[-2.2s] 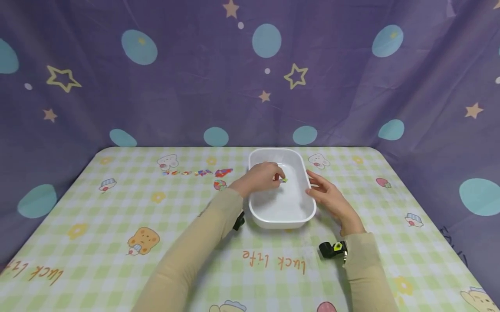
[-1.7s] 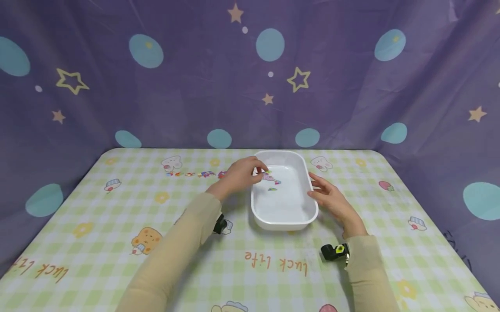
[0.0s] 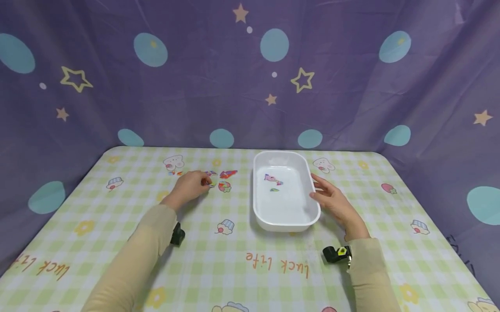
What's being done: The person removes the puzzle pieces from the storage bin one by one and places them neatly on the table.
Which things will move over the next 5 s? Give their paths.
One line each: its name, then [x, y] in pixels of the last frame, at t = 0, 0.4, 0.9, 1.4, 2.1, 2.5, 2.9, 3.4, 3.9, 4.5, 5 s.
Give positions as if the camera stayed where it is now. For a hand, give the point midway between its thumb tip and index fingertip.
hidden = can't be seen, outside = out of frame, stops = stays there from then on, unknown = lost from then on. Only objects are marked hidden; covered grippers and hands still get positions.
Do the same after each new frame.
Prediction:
small green puzzle piece: [274, 190] [274, 190] [274, 190] [274, 190] [276, 189] [276, 189] [276, 190] [277, 194] [280, 193] [283, 182] [271, 176]
left hand: [204, 185] [204, 187] [223, 177] [252, 171] [271, 186] [271, 189] [269, 192] [269, 194] [274, 190] [276, 181] [264, 176]

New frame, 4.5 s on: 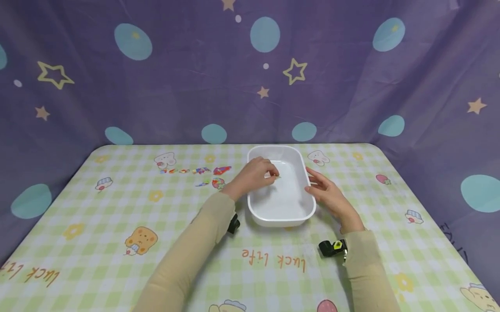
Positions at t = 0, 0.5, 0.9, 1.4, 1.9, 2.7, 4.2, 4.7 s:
small green puzzle piece: [277, 178] [265, 172] [246, 172] [224, 174] [207, 177] [190, 183] hidden hidden
left hand: [271, 177] [258, 172] [241, 171] [220, 173] [201, 176] [183, 182] [215, 169] [241, 166]

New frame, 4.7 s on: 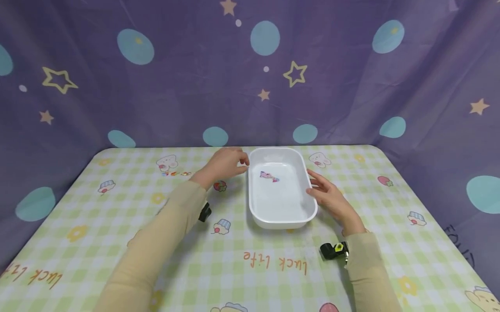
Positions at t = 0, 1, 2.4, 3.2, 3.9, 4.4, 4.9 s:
small purple puzzle piece: [275, 179] [275, 179] hidden [277, 175] [256, 168] [233, 168] [214, 172]
left hand: [242, 168] [270, 179] [263, 184] [270, 176] [249, 168] [228, 169] [208, 172]

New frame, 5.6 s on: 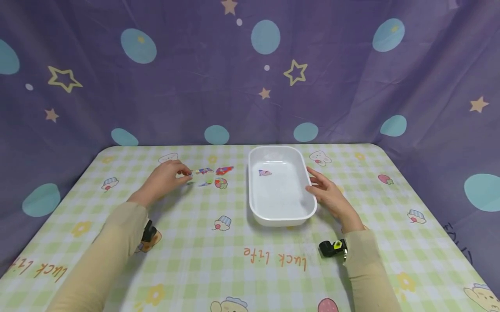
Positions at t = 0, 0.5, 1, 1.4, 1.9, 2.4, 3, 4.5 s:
small purple puzzle piece: [191, 175] [181, 181] [180, 183] [180, 184] hidden hidden [179, 184] [179, 184]
left hand: [186, 178] [176, 182] [175, 185] [175, 184] [189, 176] [217, 166] [248, 162] [261, 175]

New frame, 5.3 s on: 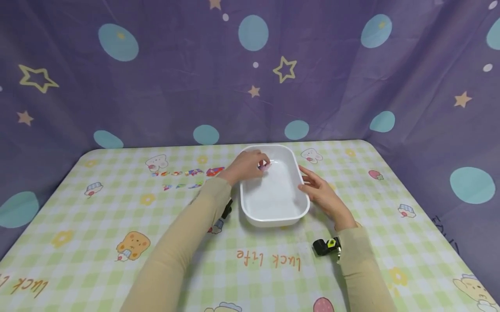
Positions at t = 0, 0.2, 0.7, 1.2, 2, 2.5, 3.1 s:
pink triangular puzzle piece: [263, 165] [263, 162] [260, 162] [242, 158] [203, 168] [187, 175] [162, 178]
left hand: [261, 169] [261, 166] [256, 165] [241, 160] [203, 170] [185, 176] [162, 180]

